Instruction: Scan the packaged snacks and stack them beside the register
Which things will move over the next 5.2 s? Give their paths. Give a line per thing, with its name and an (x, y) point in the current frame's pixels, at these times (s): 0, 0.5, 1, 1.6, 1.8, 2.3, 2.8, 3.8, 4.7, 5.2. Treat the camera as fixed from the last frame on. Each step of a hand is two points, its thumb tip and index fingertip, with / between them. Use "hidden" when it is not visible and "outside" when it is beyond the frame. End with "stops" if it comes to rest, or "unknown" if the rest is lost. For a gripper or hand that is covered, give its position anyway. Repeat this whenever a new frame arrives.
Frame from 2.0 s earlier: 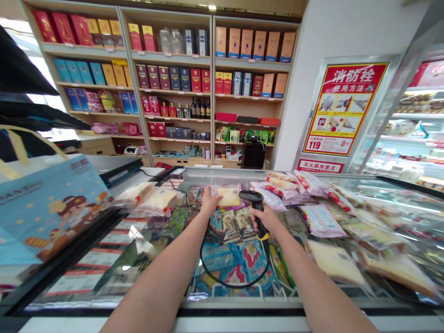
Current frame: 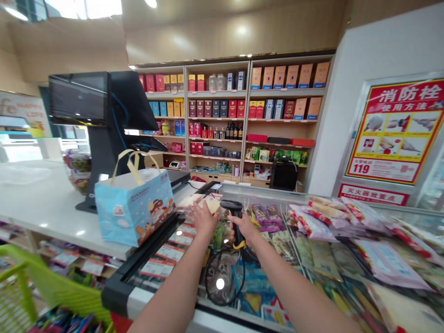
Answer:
black and yellow barcode scanner: (236, 220) (271, 220) (306, 223) (305, 222) (306, 222) (308, 222) (307, 231) (306, 234) (292, 228) (237, 209)
wrapped toast sandwich: (402, 311) (402, 311) (402, 311) (422, 313) (359, 266) (270, 198) (272, 214) (270, 215) (265, 211) (213, 191)
left hand: (216, 213)/(206, 201) (223, 210)/(222, 200) (373, 277)/(371, 263) (390, 306)/(373, 279) unknown
right hand: (226, 216)/(230, 221) (260, 217)/(264, 221) (294, 220)/(294, 224) (294, 223)/(298, 227) unknown

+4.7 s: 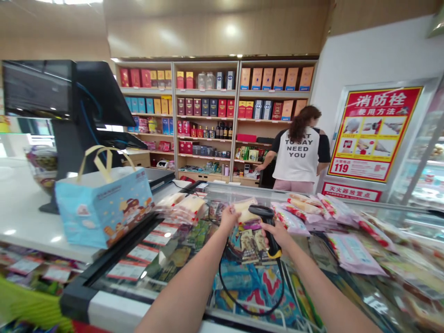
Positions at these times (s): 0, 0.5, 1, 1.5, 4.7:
black and yellow barcode scanner: (268, 226) (215, 208) (191, 207) (211, 210) (320, 221)
wrapped toast sandwich: (246, 210) (194, 191) (167, 198) (178, 199) (176, 198)
left hand: (244, 214)/(239, 208) (193, 195)/(185, 192) (169, 201)/(153, 195) (176, 200)/(168, 196) (270, 215)/(273, 214)
right hand: (258, 225)/(263, 228) (205, 207)/(211, 210) (181, 205)/(186, 209) (202, 208)/(208, 213) (311, 220)/(311, 229)

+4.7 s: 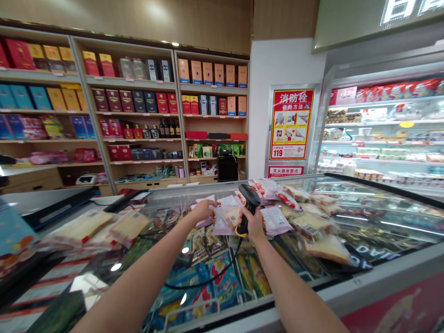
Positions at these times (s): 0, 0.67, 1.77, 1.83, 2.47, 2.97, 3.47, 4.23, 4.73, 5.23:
black and yellow barcode scanner: (248, 206) (239, 215) (223, 231) (222, 231) (218, 235) (191, 229) (134, 237) (208, 223) (237, 208) (239, 208)
wrapped toast sandwich: (228, 217) (211, 210) (196, 216) (195, 216) (196, 216) (163, 210) (147, 216) (115, 227) stops
wrapped toast sandwich: hidden (257, 228) (257, 228) (257, 228) (257, 228) (257, 228) (257, 228) (257, 228) (243, 220) (230, 213)
left hand: (213, 213)/(217, 210) (200, 203)/(198, 205) (185, 211)/(185, 213) (182, 211)/(183, 212) (184, 210)/(186, 209) (144, 210)/(144, 209) unknown
right hand: (241, 208)/(242, 216) (231, 215)/(233, 215) (212, 236)/(217, 232) (212, 236)/(217, 232) (211, 242)/(214, 239) (178, 232)/(186, 232) (115, 242)/(129, 236) (197, 225)/(204, 223) (228, 208)/(228, 205) (233, 203)/(230, 203)

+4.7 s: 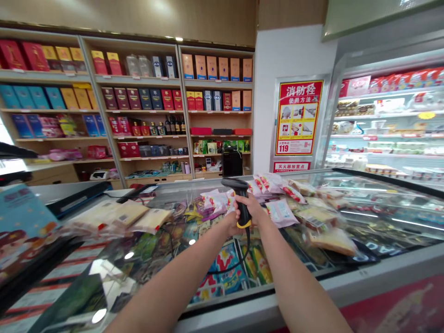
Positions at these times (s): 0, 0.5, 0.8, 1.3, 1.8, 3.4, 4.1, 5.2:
black and yellow barcode scanner: (241, 199) (243, 199) (234, 204) (225, 217) (225, 218) (153, 224) (214, 210) (240, 208)
wrapped toast sandwich: (246, 213) (234, 205) (207, 210) (199, 214) (199, 213) hidden (97, 210) (97, 210)
wrapped toast sandwich: (331, 240) (331, 240) (331, 240) (331, 240) (331, 240) (331, 240) (331, 240) (311, 220)
left hand: (247, 206)/(254, 214) (240, 202)/(239, 204) (200, 194)/(198, 198) (184, 205)/(186, 207) (183, 205)/(185, 208) unknown
right hand: (232, 198)/(232, 197) (237, 194)/(234, 194) (227, 202)/(228, 203) (214, 219)/(221, 219) (215, 221)/(220, 221) (136, 224)/(149, 224) (203, 210)/(209, 209) (231, 203)/(233, 207)

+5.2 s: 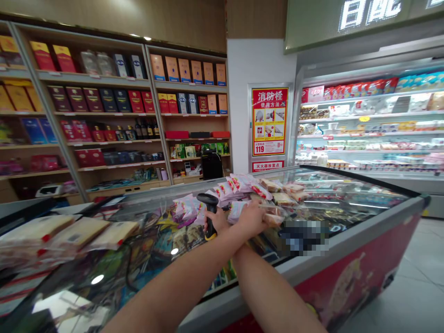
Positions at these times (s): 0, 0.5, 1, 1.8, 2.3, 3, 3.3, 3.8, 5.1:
black and yellow barcode scanner: (210, 212) (214, 212) (212, 213) (208, 215) (198, 226) (198, 230) (187, 230) (134, 239) (197, 215)
wrapped toast sandwich: (271, 215) (170, 202) (165, 238) (174, 215) (175, 213) (175, 214) (169, 214) (104, 239) (111, 228)
left hand: (266, 224)/(266, 220) (173, 207)/(171, 202) (165, 235)/(158, 228) (172, 213)/(166, 210) (168, 211)/(170, 210) (168, 211)/(170, 212) (161, 213)/(162, 212) (90, 237)/(83, 226) (124, 233)/(132, 223)
right hand: (200, 208)/(204, 212) (205, 210)/(209, 213) (203, 213)/(209, 213) (198, 216)/(203, 216) (189, 231)/(194, 227) (188, 236)/(193, 233) (177, 235)/(185, 234) (118, 246)/(130, 241) (187, 218)/(194, 215)

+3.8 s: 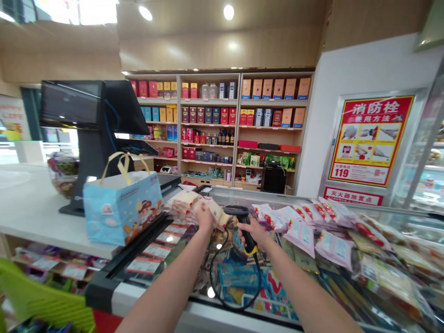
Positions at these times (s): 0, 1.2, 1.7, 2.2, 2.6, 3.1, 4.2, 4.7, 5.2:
black and yellow barcode scanner: (243, 224) (292, 225) (299, 221) (297, 222) (293, 228) (290, 231) (277, 232) (218, 234) (191, 237)
pink and white snack packet: (262, 213) (262, 213) (268, 214) (264, 210) (251, 205) (252, 207) (245, 208) (187, 222) hidden
left hand: (208, 208)/(204, 199) (222, 214)/(225, 208) (275, 211)/(271, 220) (268, 212)/(264, 210) (253, 209)/(249, 206) (254, 210)/(251, 208) (241, 207)/(238, 205) (187, 222)/(181, 221) unknown
right hand: (235, 225)/(238, 224) (284, 225)/(286, 223) (291, 221)/(292, 219) (288, 220)/(290, 221) (284, 229)/(286, 228) (283, 233)/(286, 233) (269, 233)/(272, 234) (210, 240)/(214, 234) (180, 246)/(189, 239)

